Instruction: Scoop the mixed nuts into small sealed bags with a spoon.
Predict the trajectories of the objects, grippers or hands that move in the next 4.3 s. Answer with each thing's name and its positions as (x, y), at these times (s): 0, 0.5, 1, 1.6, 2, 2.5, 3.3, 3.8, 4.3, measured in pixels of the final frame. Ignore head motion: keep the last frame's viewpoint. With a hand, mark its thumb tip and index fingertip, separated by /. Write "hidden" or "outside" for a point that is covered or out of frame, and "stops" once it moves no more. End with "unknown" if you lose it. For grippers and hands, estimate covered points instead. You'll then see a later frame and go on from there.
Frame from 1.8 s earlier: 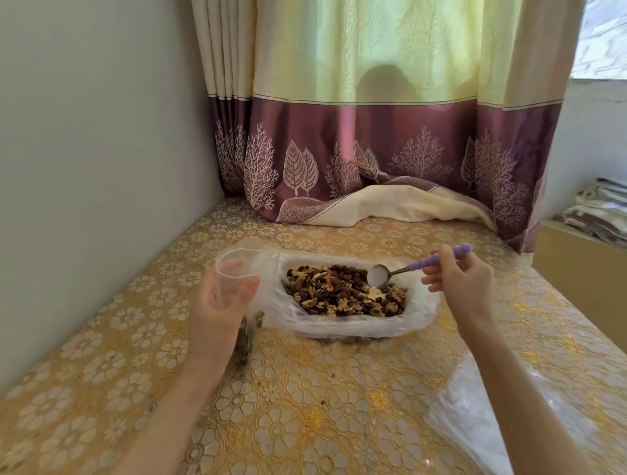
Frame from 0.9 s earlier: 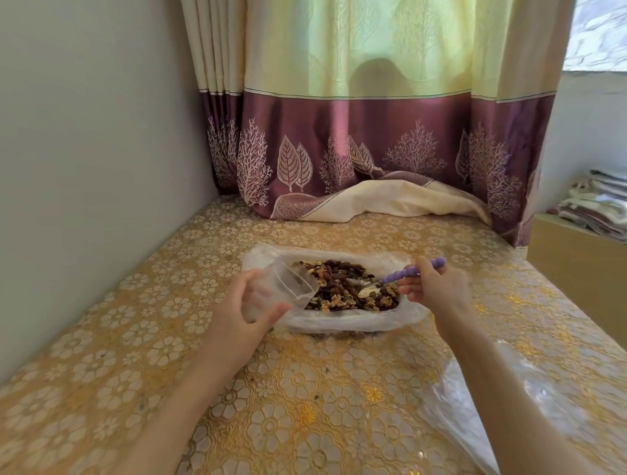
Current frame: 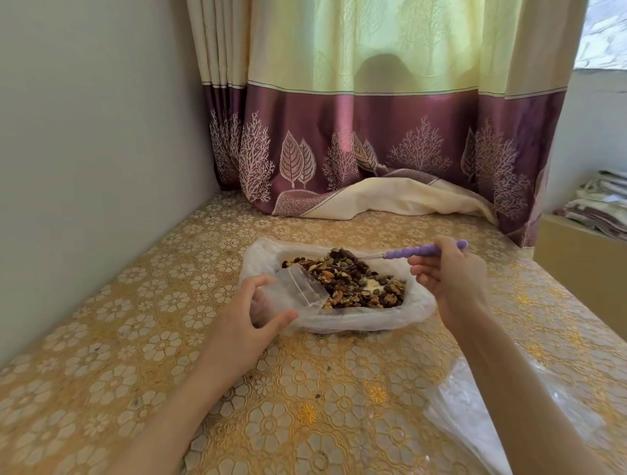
metal spoon with purple handle: (397, 254) (337, 264) (365, 251) (420, 268) (403, 277) (402, 285) (404, 273) (358, 260) (321, 261)
small clear zip bag of nuts: (279, 304) (278, 304) (273, 304) (271, 301) (270, 303) (269, 303) (270, 304) (269, 305) (264, 302)
left hand: (297, 317)/(276, 278) (302, 323)/(277, 278) (296, 341)/(269, 271) (286, 326)/(260, 273) (286, 330)/(260, 275) (282, 328)/(261, 277) (283, 329)/(262, 279) (283, 327)/(262, 279) (281, 325)/(256, 277)
right hand: (433, 240)/(415, 253) (363, 231)/(348, 256) (397, 229)/(380, 241) (452, 252)/(431, 267) (432, 261)/(416, 272) (426, 265)/(412, 282) (435, 266)/(418, 273) (392, 238)/(375, 255) (353, 242)/(335, 249)

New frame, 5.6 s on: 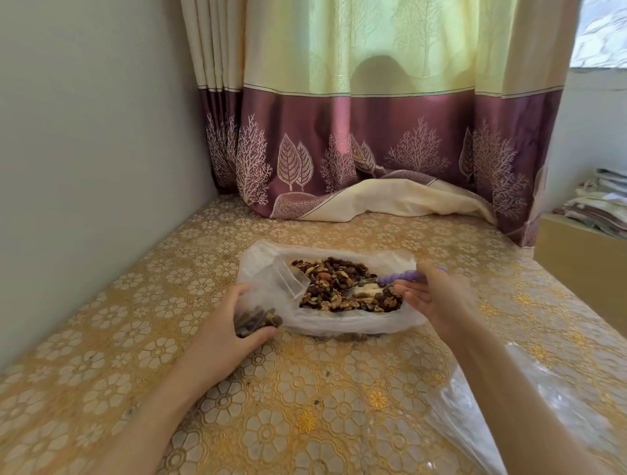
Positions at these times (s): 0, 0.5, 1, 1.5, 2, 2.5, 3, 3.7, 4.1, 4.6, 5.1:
metal spoon with purple handle: (394, 278) (403, 271) (398, 274) (363, 254) (319, 257) (394, 258) (400, 272) (396, 275) (394, 254) (334, 251) (362, 232)
left hand: (280, 330)/(260, 285) (280, 331)/(259, 285) (279, 332)/(258, 285) (281, 331)/(257, 284) (283, 321)/(257, 283) stops
right hand: (414, 267)/(402, 279) (430, 259)/(412, 271) (427, 257)/(406, 278) (405, 229)/(382, 253) (351, 231)/(332, 246) (425, 234)/(400, 261) (426, 240)/(407, 270) (422, 264)/(406, 275) (431, 238)/(412, 254) (368, 214)/(341, 256) (406, 206)/(382, 233)

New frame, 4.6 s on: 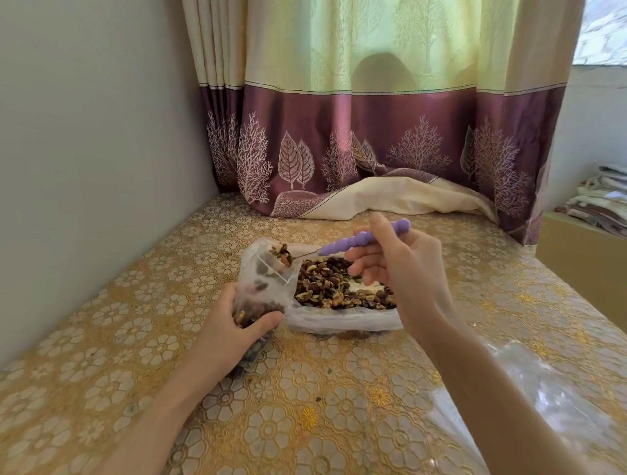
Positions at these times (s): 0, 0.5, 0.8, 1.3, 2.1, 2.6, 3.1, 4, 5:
metal spoon with purple handle: (336, 247) (364, 228) (418, 253) (412, 272) (407, 264) (350, 242) (325, 239) (435, 247) (425, 276)
right hand: (370, 210)/(344, 251) (409, 202)/(384, 229) (458, 226)/(437, 246) (444, 243)/(427, 266) (445, 239)/(429, 259) (396, 203)/(373, 232) (363, 216)/(341, 231) (462, 221)/(445, 243) (451, 247)/(435, 269)

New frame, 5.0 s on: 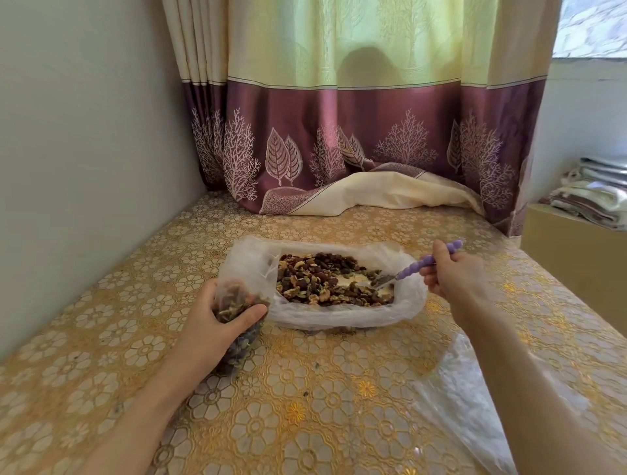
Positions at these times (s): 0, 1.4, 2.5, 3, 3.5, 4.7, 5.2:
metal spoon with purple handle: (411, 269) (325, 227) (406, 271) (401, 278) (402, 258) (359, 215) (410, 258)
left hand: (265, 311)/(247, 284) (276, 315)/(250, 284) (264, 300)/(250, 279) (265, 301)/(251, 282) (277, 313)/(261, 286) (266, 303)/(249, 285) (257, 295)/(239, 276)
right hand: (436, 240)/(420, 262) (364, 191)/(342, 217) (435, 236)/(419, 258) (424, 253)/(413, 270) (439, 232)/(425, 250) (403, 187)/(382, 206) (437, 225)/(420, 249)

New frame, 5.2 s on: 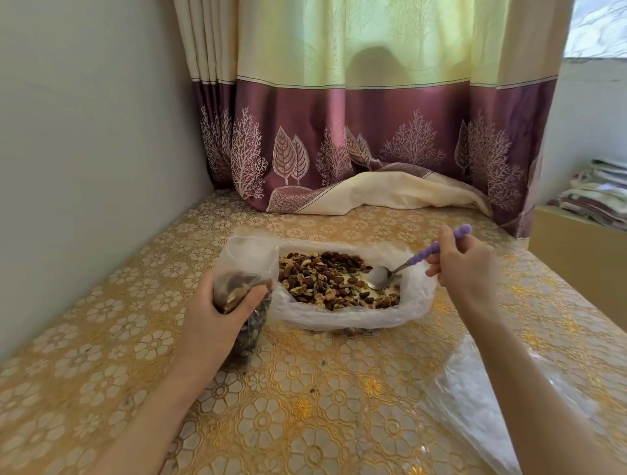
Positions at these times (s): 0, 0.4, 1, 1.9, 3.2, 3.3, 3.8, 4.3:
metal spoon with purple handle: (417, 258) (395, 270) (401, 261) (326, 231) (376, 274) (381, 271) (391, 244) (335, 235)
small clear zip bag of nuts: (244, 296) (248, 297) (261, 304) (258, 302) (252, 301) (252, 301) (261, 306) (260, 308)
left hand: (266, 292)/(248, 273) (269, 294)/(253, 273) (285, 311)/(266, 292) (280, 306)/(260, 285) (266, 292)/(254, 278) (266, 292)/(255, 277) (276, 299)/(267, 283) (278, 299)/(267, 284)
right hand: (446, 226)/(428, 249) (421, 248)/(408, 265) (434, 244)/(420, 257) (356, 200)/(336, 227) (400, 262)/(389, 269) (407, 259)/(394, 267) (426, 229)/(408, 242) (372, 194)/(351, 225)

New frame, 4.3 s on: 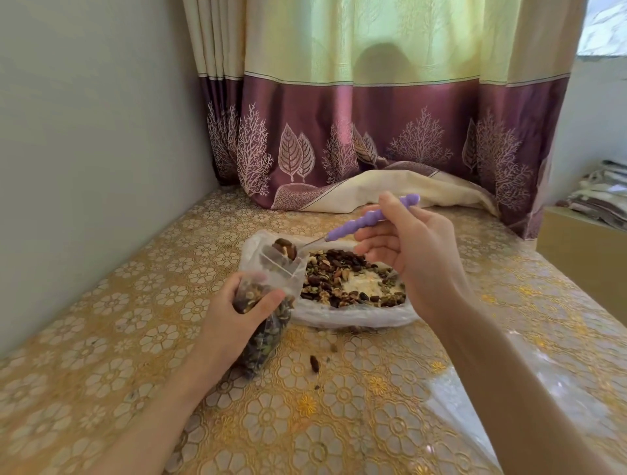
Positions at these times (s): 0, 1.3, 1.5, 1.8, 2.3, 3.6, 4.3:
metal spoon with purple handle: (343, 231) (386, 299) (386, 299) (386, 299) (386, 299) (386, 299) (396, 277)
small clear zip bag of nuts: (265, 304) (255, 299) stops
dark oval nut: (315, 363) (315, 363) (315, 363) (315, 363) (304, 372) hidden hidden
left hand: (283, 296)/(272, 280) (271, 286)/(259, 273) (269, 285)/(261, 272) (269, 284)/(261, 270) (268, 285)/(260, 271) (276, 290)/(265, 275) (274, 291)/(265, 276)
right hand: (381, 190)/(359, 221) (407, 275)/(406, 286) (342, 320)/(332, 322) (329, 335)/(323, 331) (293, 356)/(283, 355) (372, 228)/(366, 233) (417, 269)/(423, 275)

